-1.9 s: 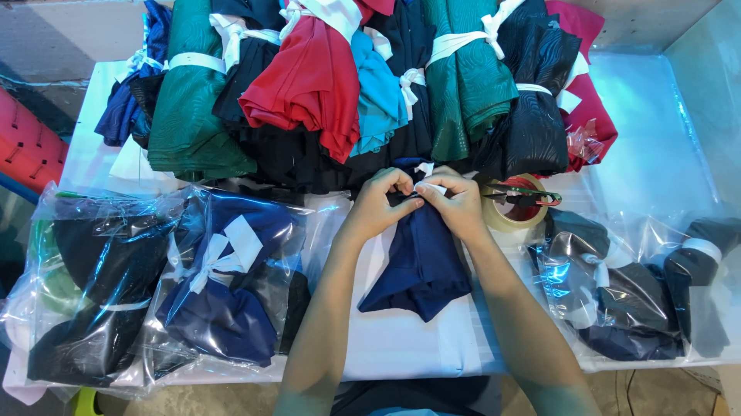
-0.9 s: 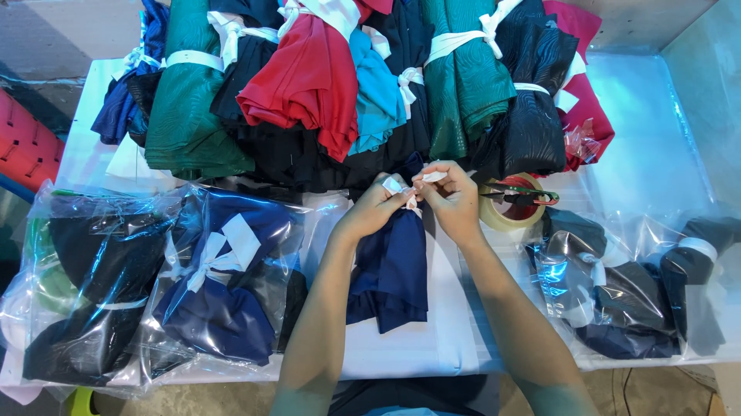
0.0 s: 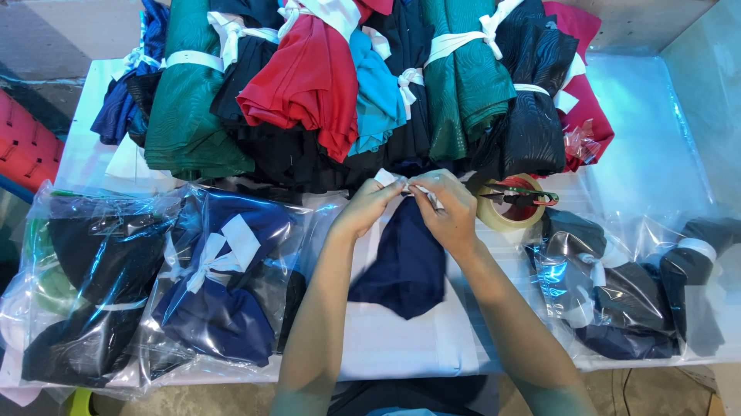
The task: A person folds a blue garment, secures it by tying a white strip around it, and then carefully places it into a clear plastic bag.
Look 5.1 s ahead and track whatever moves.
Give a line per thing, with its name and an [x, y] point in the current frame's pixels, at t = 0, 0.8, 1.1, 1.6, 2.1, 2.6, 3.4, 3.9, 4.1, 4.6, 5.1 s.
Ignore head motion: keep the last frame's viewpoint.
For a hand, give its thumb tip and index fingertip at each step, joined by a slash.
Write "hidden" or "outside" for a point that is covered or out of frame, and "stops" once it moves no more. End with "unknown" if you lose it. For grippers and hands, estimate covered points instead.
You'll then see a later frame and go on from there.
navy blue folded garment: [405, 252] [392, 244] [393, 244] [390, 242] [391, 243] [387, 242] [384, 241] [386, 245] [386, 243] stops
white fabric strip: [402, 186] [399, 185] [405, 187] [406, 194] [413, 198] [409, 196] [405, 194] [407, 191] [406, 192] [405, 189] [402, 186]
left hand: [418, 168]/[408, 196] [405, 183]/[407, 181] [402, 181]/[408, 179] [401, 179]/[406, 180] [405, 179]/[410, 185] [406, 185]/[408, 188] [391, 189]/[395, 187] [410, 187]/[399, 189] [407, 187]/[386, 208] [390, 178]/[379, 200] [380, 175]/[375, 195]
right hand: [410, 181]/[407, 182] [414, 189]/[408, 184] [425, 175]/[407, 169] [427, 176]/[407, 168] [421, 185]/[406, 179] [418, 187]/[411, 188] [422, 189]/[421, 187] [420, 192]/[414, 184] [417, 193]/[413, 187] [427, 186]/[425, 191] [425, 184]/[425, 190]

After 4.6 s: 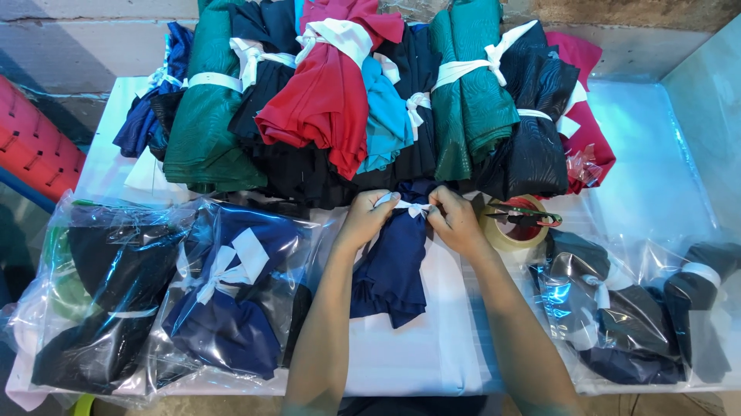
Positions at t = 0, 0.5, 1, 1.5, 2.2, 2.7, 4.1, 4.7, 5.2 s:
navy blue folded garment: [395, 254] [392, 254] [405, 269] [396, 243] [390, 248] [393, 257] [404, 268] [394, 243] [427, 227]
white fabric strip: [412, 207] [409, 204] [420, 207] [415, 219] [396, 240] [397, 241] [428, 251] [405, 223] [428, 199]
left hand: [397, 196]/[387, 217] [388, 193]/[383, 212] [436, 232]/[417, 195] [407, 214]/[415, 193] [405, 201]/[399, 186] [386, 187]/[391, 182] [443, 240]/[423, 207] [377, 182]/[379, 177] [382, 200]/[386, 188]
right hand: [433, 205]/[431, 209] [432, 203]/[431, 208] [450, 193]/[443, 193] [432, 200]/[445, 198] [416, 212]/[423, 192] [433, 197]/[421, 183] [442, 191]/[461, 193] [395, 234]/[408, 219] [439, 208]/[428, 182]

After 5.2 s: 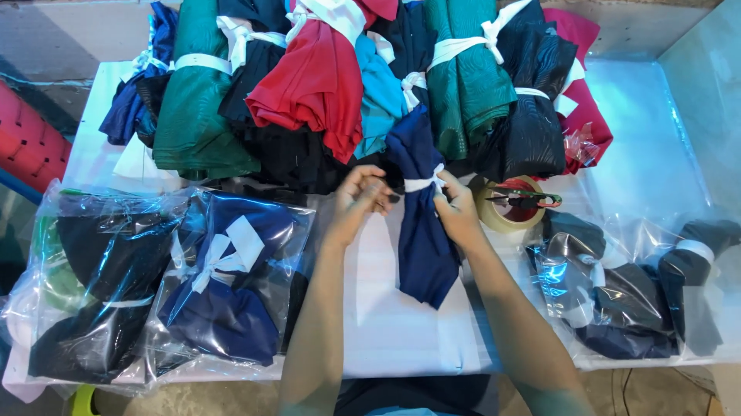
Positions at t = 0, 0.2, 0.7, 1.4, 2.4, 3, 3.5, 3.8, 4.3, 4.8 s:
navy blue folded garment: [424, 210] [411, 208] [407, 196] [389, 211] [408, 226] [406, 227] [403, 240] [414, 232] [362, 231] [407, 232]
white fabric strip: [425, 183] [415, 178] [420, 167] [401, 205] [423, 204] [422, 205] [420, 220] [433, 216] [361, 197] [400, 218]
left hand: [378, 184]/[381, 173] [414, 218]/[396, 178] [394, 193]/[395, 171] [382, 186]/[368, 162] [402, 183]/[396, 184] [385, 175]/[386, 168] [379, 178]/[383, 180] [395, 165]/[388, 160] [394, 159]/[376, 140] [390, 181]/[396, 164]
right hand: [436, 191]/[425, 166] [429, 186]/[426, 168] [418, 188]/[423, 169] [408, 216]/[404, 190] [407, 184]/[416, 185] [425, 176]/[416, 168] [413, 192]/[413, 197] [437, 188]/[439, 181] [433, 193]/[417, 186] [417, 202]/[412, 187]

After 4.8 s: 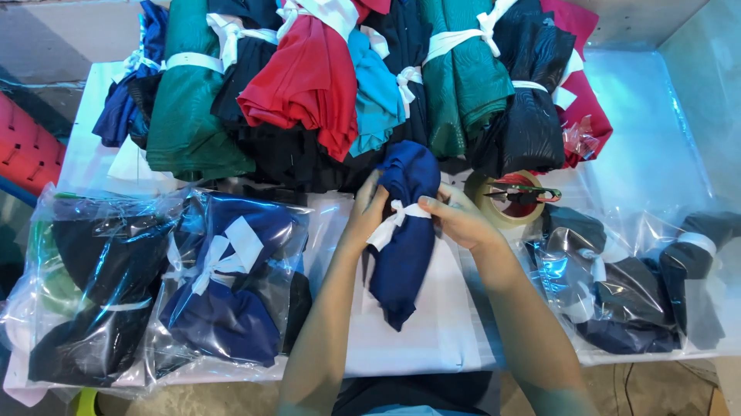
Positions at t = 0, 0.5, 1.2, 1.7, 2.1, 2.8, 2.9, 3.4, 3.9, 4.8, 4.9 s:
navy blue folded garment: [405, 231] [409, 237] [430, 250] stops
white fabric strip: [398, 216] [393, 223] [430, 210] [423, 211] stops
empty clear plastic bag: hidden hidden hidden hidden [625, 210] [619, 206] [625, 206] [669, 183] [483, 208] [438, 157] [439, 159]
left hand: [387, 179]/[393, 162] [371, 178]/[360, 156] [436, 187]/[445, 181] [603, 206]/[609, 208] [596, 202]/[606, 203] [596, 190]/[601, 203] [596, 185]/[603, 194] [663, 136]/[677, 115] [414, 208]/[418, 221] [328, 120]/[324, 132] [325, 119]/[326, 129]
right hand: [415, 200]/[410, 184] [405, 209]/[420, 196] [442, 203]/[449, 186] [663, 204]/[654, 190] [625, 210]/[614, 195] [641, 190]/[629, 179] [659, 187]/[650, 173] [684, 148]/[699, 153] [550, 145]/[542, 150] [543, 139]/[539, 147] [545, 141]/[534, 150]

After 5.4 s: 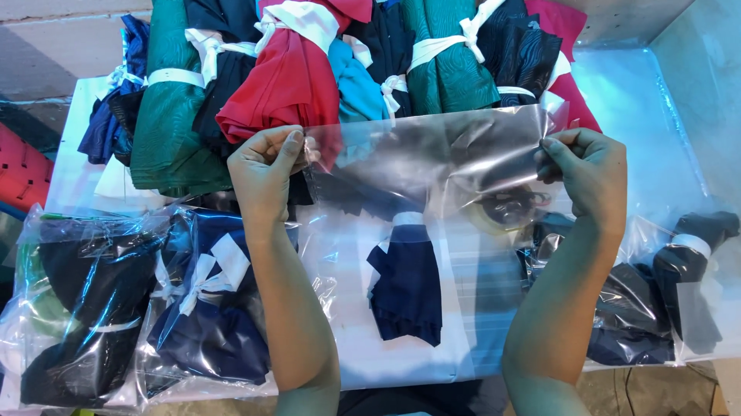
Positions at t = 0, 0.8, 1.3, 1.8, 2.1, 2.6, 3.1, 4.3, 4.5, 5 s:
empty clear plastic bag: [428, 168] [423, 165] [420, 165] [384, 160] [348, 182] [340, 179] [378, 199] [346, 208] [347, 204] [352, 197]
left hand: [299, 134]/[301, 126] [308, 144]/[289, 120] [295, 138]/[289, 121] [356, 135]/[337, 133] [460, 205]/[448, 194] [416, 171]/[414, 168] [410, 169]/[409, 162] [437, 177]/[445, 174] [455, 184]/[462, 188] [478, 185]/[481, 182]
right hand: [547, 141]/[540, 144] [542, 141]/[535, 144] [522, 145]/[540, 158] [502, 146]/[495, 145] [446, 169]/[451, 175] [460, 165]/[467, 178] [481, 150]/[493, 142] [465, 192]/[438, 195] [439, 223]/[436, 230] [427, 221]/[419, 215]

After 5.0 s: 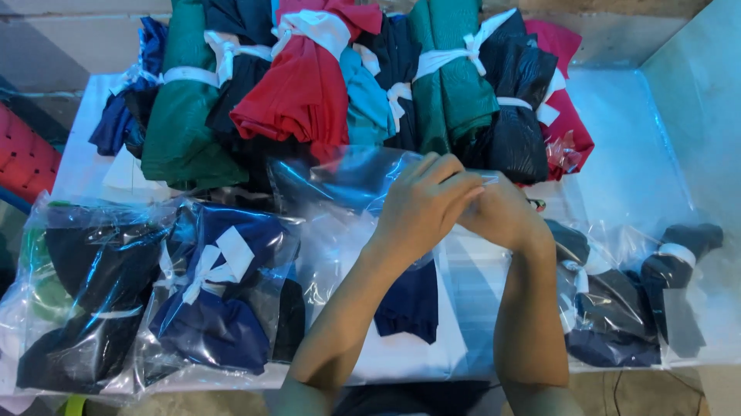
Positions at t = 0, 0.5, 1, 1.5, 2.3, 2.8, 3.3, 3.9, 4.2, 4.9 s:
empty clear plastic bag: [359, 196] [374, 194] [367, 173] [375, 163] [440, 177] [412, 159] [405, 158] [384, 153] [346, 140] [352, 153]
left hand: [479, 187]/[482, 185] [498, 201]/[506, 205] [524, 227]/[513, 233] [529, 266]/[534, 267] [354, 147]/[356, 164] [299, 127]/[299, 122] [288, 129]/[290, 126] [259, 126]/[262, 120] [221, 139]/[232, 135] [233, 142]/[231, 134]
right hand: [429, 222]/[421, 216] [431, 219]/[423, 205] [396, 209]/[383, 178] [391, 198]/[380, 151] [466, 178]/[423, 168] [434, 235]/[431, 235] [458, 227]/[432, 208] [429, 244]/[425, 231] [480, 218]/[455, 206] [484, 196]/[475, 197]

